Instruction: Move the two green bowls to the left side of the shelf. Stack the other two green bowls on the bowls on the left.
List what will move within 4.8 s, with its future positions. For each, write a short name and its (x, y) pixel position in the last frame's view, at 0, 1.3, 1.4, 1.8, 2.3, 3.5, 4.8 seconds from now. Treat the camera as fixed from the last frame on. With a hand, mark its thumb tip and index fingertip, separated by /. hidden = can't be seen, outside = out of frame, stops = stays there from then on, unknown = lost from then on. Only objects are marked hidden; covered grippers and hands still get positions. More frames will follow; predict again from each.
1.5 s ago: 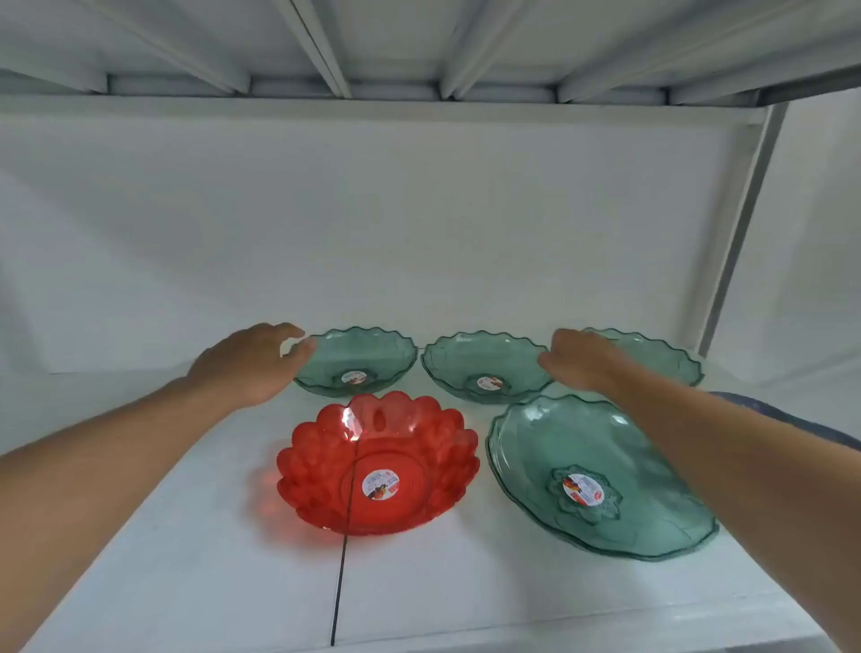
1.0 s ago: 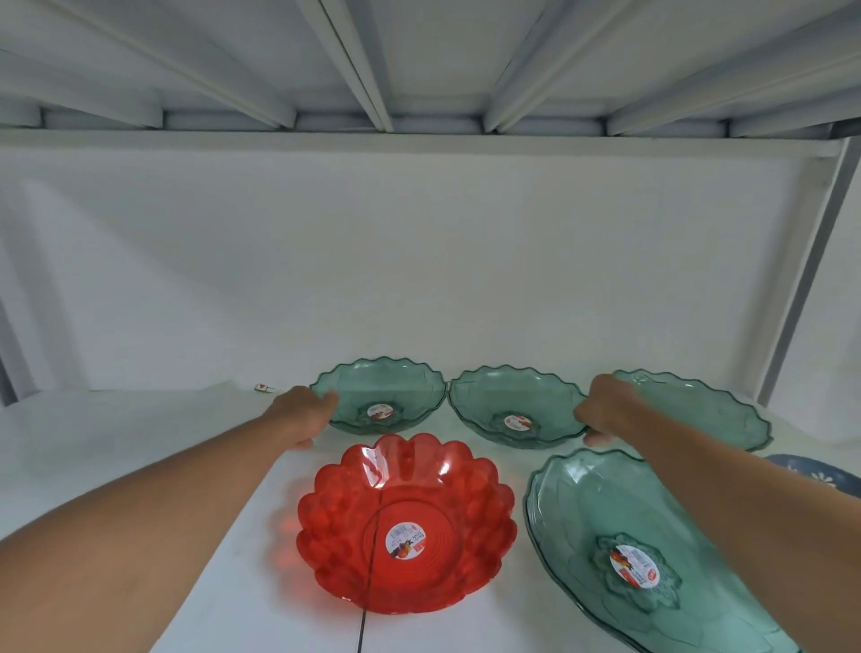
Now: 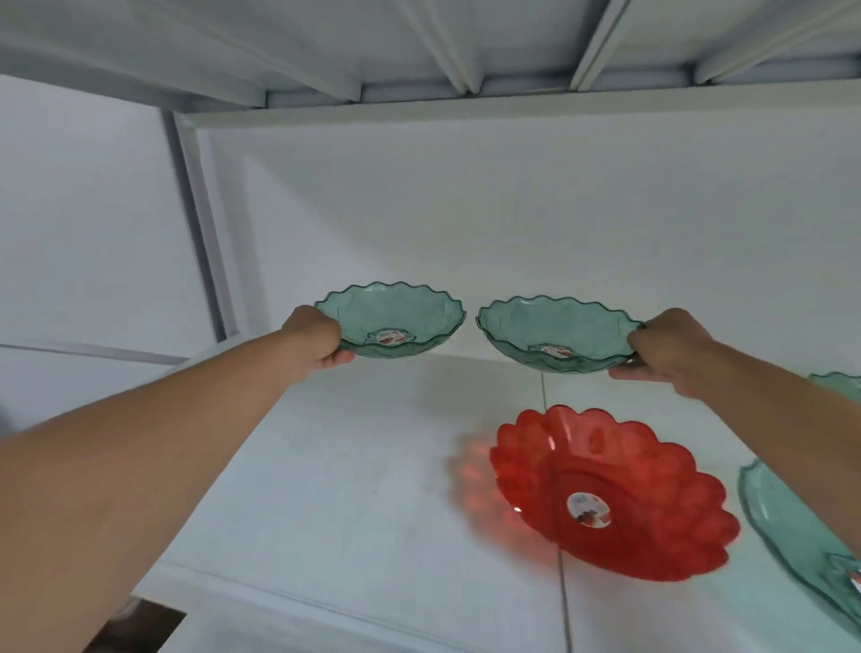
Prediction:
green scalloped bowl: (390, 319) (247, 341) stops
green scalloped bowl: (558, 334) (400, 360) stops
green scalloped bowl: (839, 385) (839, 385) (839, 385) (839, 385) (839, 385) (839, 385) outside
left hand: (326, 336)/(344, 331) (202, 361)/(215, 361) (200, 363)/(216, 361) (213, 318)/(200, 326) (324, 292)/(334, 275) (722, 349)/(705, 349) (795, 440)/(770, 457)
right hand: (629, 354)/(620, 347) (446, 385)/(447, 379) (445, 386)/(449, 380) (450, 353)/(469, 365) (484, 329)/(505, 320) outside outside

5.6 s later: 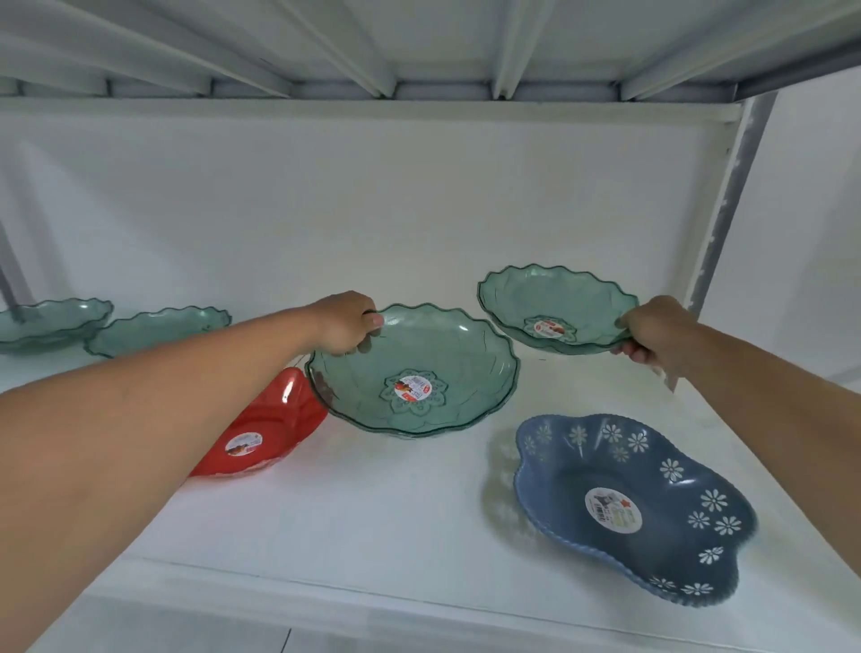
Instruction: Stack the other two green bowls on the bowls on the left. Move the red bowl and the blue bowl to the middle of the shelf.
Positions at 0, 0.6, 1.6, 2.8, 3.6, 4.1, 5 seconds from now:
green scalloped bowl: (413, 370) (100, 369) outside (63, 323) (47, 321) stops
green scalloped bowl: (557, 308) (368, 310) (195, 303) (179, 331) (161, 329) stops
left hand: (377, 314)/(371, 335) (33, 329)/(32, 358) outside outside (56, 292)/(91, 281) (152, 317)/(184, 306) (196, 350)/(216, 339)
right hand: (630, 330)/(622, 341) (424, 333)/(415, 343) (216, 314)/(223, 322) (197, 334)/(195, 334) (149, 316)/(185, 312) (254, 351)/(289, 346) (347, 398)/(375, 396)

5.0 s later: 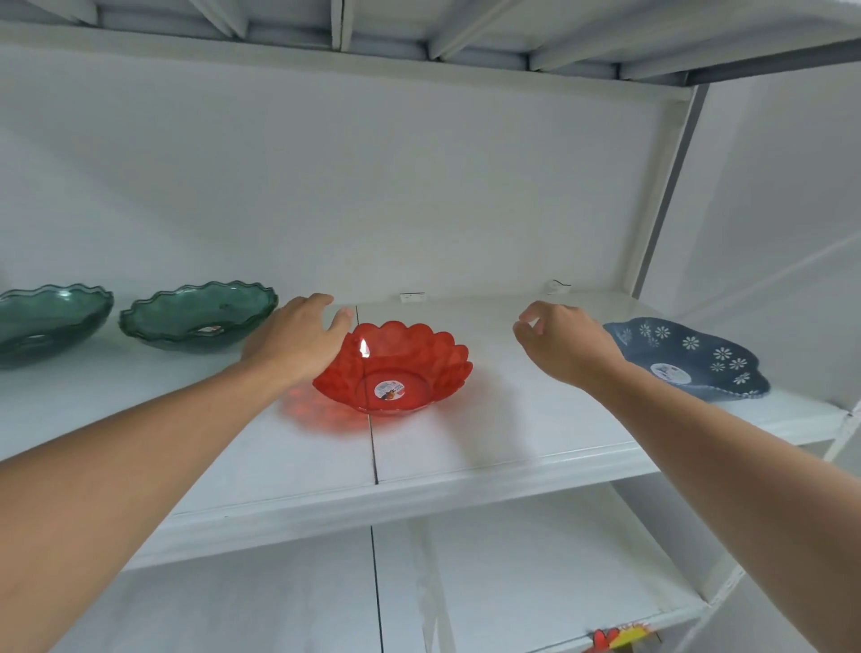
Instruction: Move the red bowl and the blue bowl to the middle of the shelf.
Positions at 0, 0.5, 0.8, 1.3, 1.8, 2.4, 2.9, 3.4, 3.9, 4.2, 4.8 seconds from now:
red scalloped bowl: (394, 368) (394, 368) (403, 368) (401, 366) (525, 334) (534, 338) (435, 323) (144, 379) outside outside outside
blue flower-patterned bowl: (686, 359) (686, 359) (686, 359) (686, 359) (686, 359) (663, 358) (583, 305) (371, 325) (202, 356) (168, 373) (144, 418)
left hand: (346, 308)/(330, 301) (375, 333)/(339, 328) (376, 340)/(350, 339) (338, 374)/(342, 383) (471, 341)/(472, 340) (488, 338)/(487, 339) (369, 331)/(376, 336) (14, 418)/(51, 414) outside outside outside
right hand: (521, 321)/(519, 322) (609, 334)/(595, 329) (559, 337)/(544, 328) (543, 336)/(532, 329) (735, 334)/(722, 339) (761, 389)/(747, 395) (679, 335)/(650, 335) (446, 344)/(429, 358) (285, 372)/(269, 388) (234, 390)/(220, 410) (225, 430)/(211, 447)

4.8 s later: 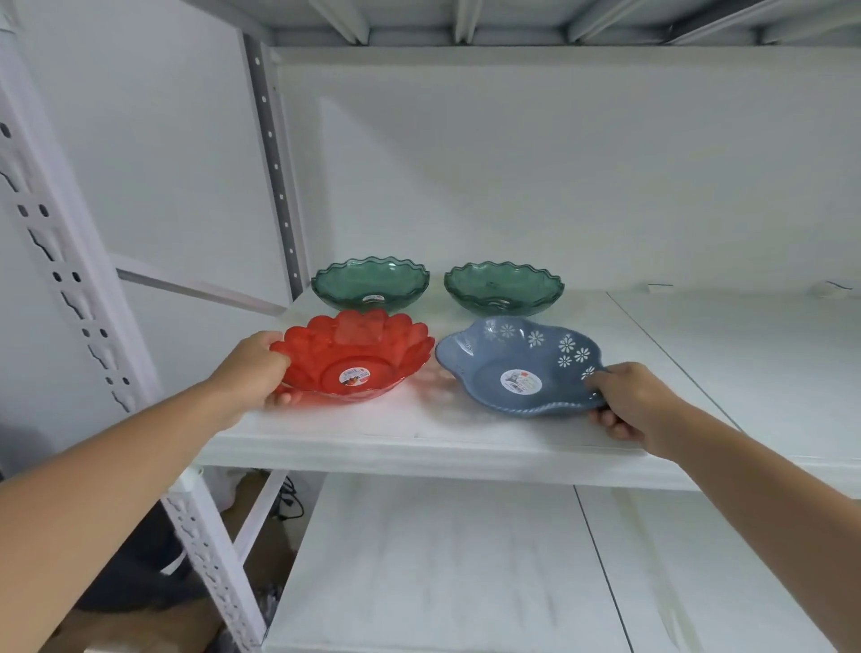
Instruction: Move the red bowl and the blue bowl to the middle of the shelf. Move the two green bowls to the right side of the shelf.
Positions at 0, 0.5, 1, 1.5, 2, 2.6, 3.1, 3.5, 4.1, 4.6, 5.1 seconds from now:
green scalloped bowl: (370, 289) (370, 289) (370, 289) (370, 289) (375, 291) (393, 267) (497, 265) (598, 264) (704, 273) (780, 296) (763, 301)
green scalloped bowl: (503, 294) (503, 294) (503, 294) (503, 294) (500, 296) (518, 280) (619, 286) (717, 290) (834, 292) outside outside
green scalloped bowl: (370, 283) (370, 283) (370, 283) (370, 283) (375, 286) (393, 260) (497, 258) (597, 258) (703, 266) (778, 288) (761, 294)
green scalloped bowl: (503, 287) (503, 287) (503, 287) (503, 287) (501, 290) (518, 274) (620, 279) (718, 283) (837, 285) outside outside
left hand: (284, 362)/(294, 341) (286, 269)/(279, 277) (314, 257)/(316, 268) (321, 232)/(321, 253) (338, 272)/(319, 289) (349, 268)/(354, 267) (444, 271)/(450, 268) (542, 268)/(550, 266) (642, 277)/(654, 276) (722, 301)/(724, 305) (716, 302)/(703, 304)
right hand: (596, 385)/(590, 398) (589, 296)/(597, 304) (556, 288)/(560, 299) (551, 271)/(560, 283) (548, 288)/(551, 300) (575, 280)/(563, 287) (688, 288)/(668, 292) (796, 290)/(774, 293) outside outside outside

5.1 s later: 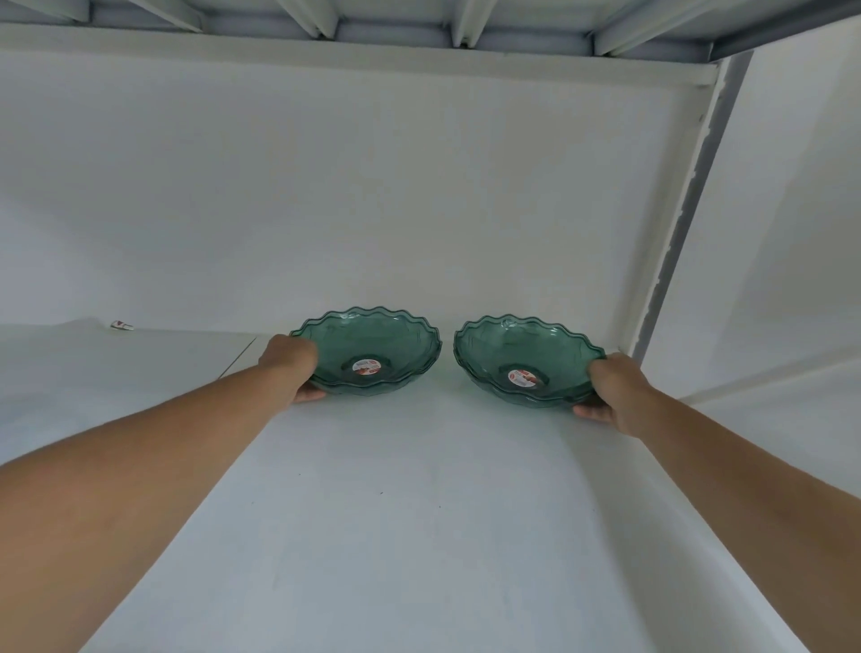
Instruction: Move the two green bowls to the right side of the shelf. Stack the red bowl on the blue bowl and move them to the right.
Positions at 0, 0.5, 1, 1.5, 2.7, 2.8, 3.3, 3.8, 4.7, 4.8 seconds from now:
red scalloped bowl: outside outside outside outside outside outside outside (111, 430) (270, 458) (277, 467)
blue flower-patterned bowl: outside outside outside outside outside outside outside (191, 633) (474, 583) (507, 599)
left hand: (309, 357)/(315, 357) (200, 309)/(195, 300) (19, 359)/(62, 352) outside outside outside outside outside/(7, 460) (149, 480)/(170, 489) (157, 488)/(176, 498)
right hand: (590, 375)/(577, 373) (502, 317)/(509, 304) (228, 384)/(246, 389) outside/(5, 438) outside/(4, 467) (3, 446)/(20, 460) (144, 523)/(162, 527) (475, 581)/(472, 578) (653, 533)/(640, 537) (661, 533)/(646, 540)

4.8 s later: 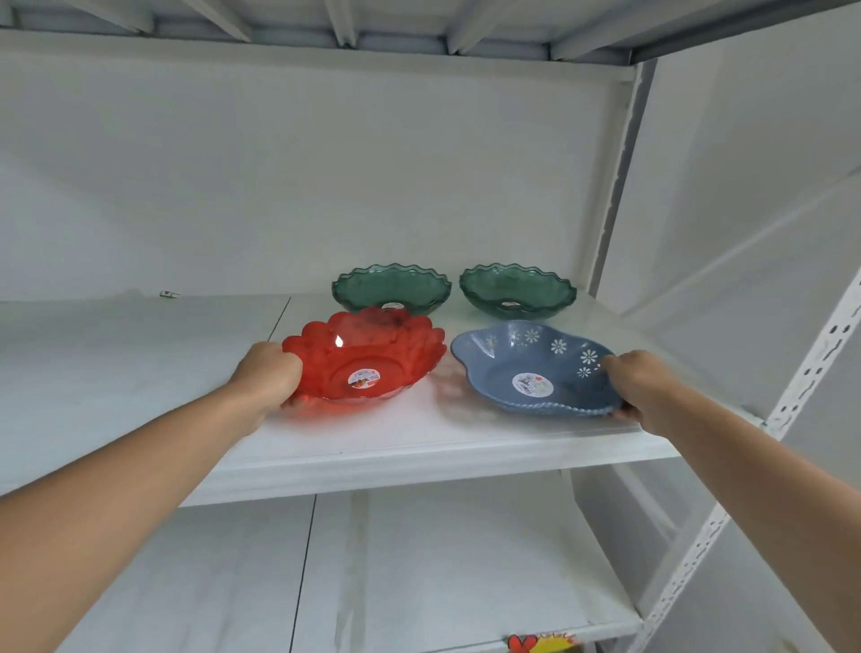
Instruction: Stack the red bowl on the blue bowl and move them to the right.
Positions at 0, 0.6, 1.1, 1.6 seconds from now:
red scalloped bowl: (363, 355) (411, 323) (554, 336) (538, 360)
blue flower-patterned bowl: (535, 368) (606, 381) stops
left hand: (289, 370)/(304, 375) (344, 339)/(363, 343) (500, 328)/(511, 341) (485, 340)/(467, 354)
right hand: (612, 370)/(604, 381) (622, 321)/(621, 331) (648, 326)/(648, 348) (621, 356)/(619, 376)

